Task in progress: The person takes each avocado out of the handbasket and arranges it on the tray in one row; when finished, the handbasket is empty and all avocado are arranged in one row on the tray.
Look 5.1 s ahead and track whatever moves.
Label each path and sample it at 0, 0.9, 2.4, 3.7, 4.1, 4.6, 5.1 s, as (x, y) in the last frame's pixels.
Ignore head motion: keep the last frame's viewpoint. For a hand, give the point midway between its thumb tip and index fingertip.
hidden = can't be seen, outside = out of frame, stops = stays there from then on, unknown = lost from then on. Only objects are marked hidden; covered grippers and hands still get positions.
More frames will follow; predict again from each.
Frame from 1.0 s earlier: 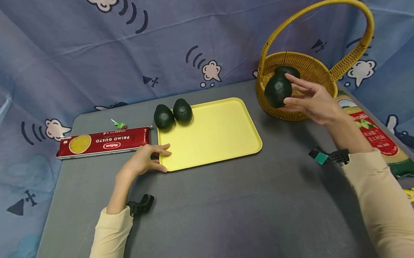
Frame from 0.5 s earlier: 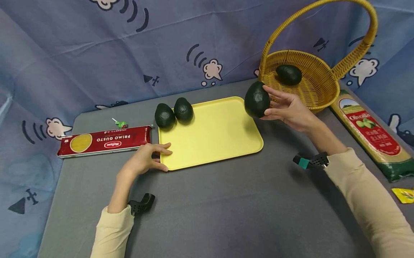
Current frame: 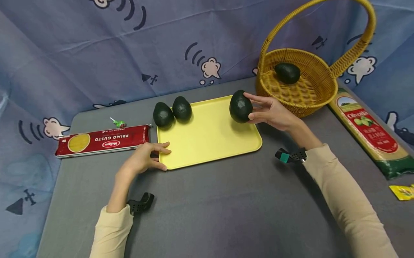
dark green avocado: (241, 107) (225, 109) (209, 103) (200, 104) stops
right hand: (253, 105) (236, 106) (219, 100) (221, 97) (258, 92) (301, 64) (301, 60)

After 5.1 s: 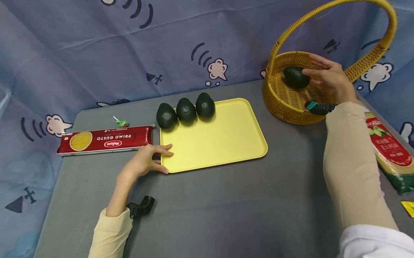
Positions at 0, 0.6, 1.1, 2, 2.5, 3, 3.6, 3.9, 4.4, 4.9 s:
dark green avocado: (296, 77) (298, 78) (299, 80) (299, 83) (304, 82) (302, 82) (300, 85) (297, 84) (276, 100) (253, 112)
right hand: (313, 64) (315, 69) (312, 73) (311, 76) (315, 76) (312, 77) (310, 82) (310, 84) (289, 100) (266, 110)

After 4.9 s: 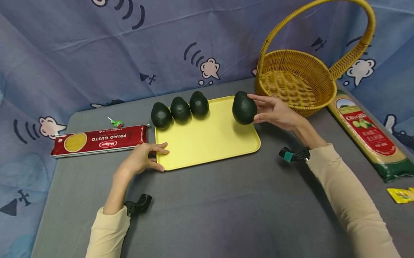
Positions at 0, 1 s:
dark green avocado: (245, 108) (222, 100)
right hand: (257, 106) (232, 98)

